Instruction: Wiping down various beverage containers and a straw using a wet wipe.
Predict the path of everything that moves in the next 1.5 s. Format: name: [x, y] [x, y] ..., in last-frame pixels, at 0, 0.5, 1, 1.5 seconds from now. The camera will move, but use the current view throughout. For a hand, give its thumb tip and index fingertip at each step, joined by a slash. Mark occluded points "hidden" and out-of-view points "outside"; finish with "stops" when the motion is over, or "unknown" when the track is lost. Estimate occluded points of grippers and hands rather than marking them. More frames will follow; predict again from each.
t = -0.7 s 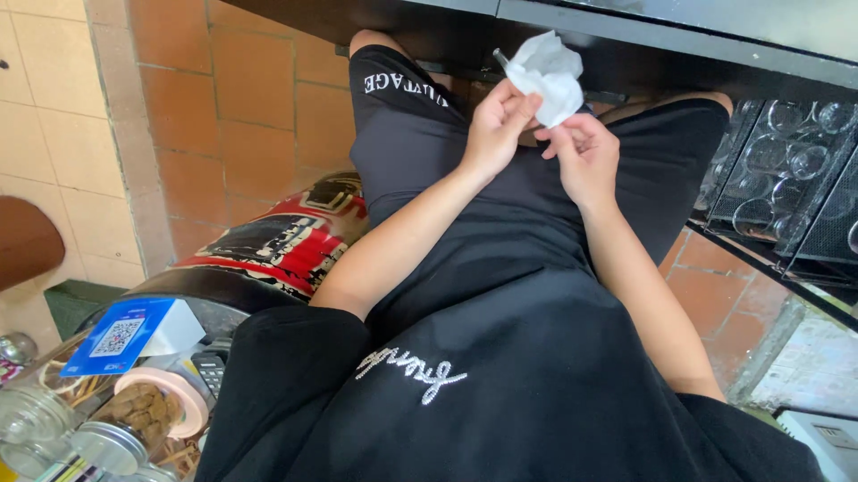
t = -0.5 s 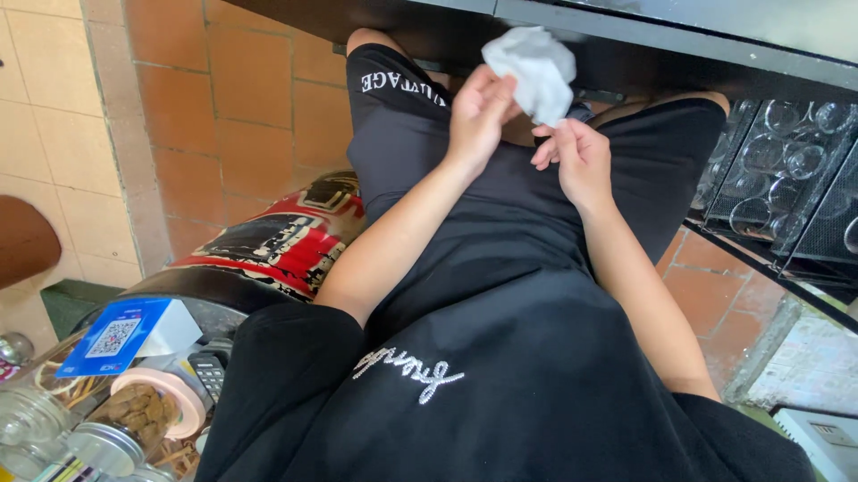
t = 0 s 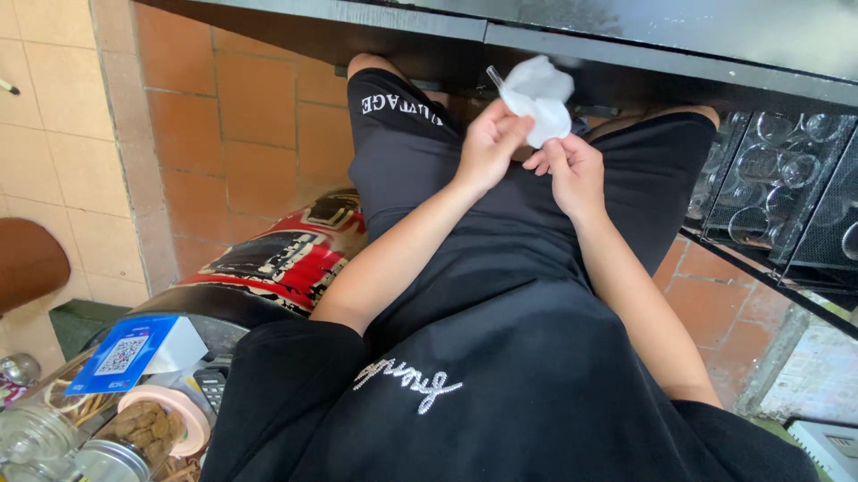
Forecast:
white wet wipe: [538, 98] [503, 90] [494, 83] [538, 99]
left hand: [521, 115]/[525, 102] [485, 93]/[493, 90] [473, 85]/[480, 77] [517, 114]/[525, 99]

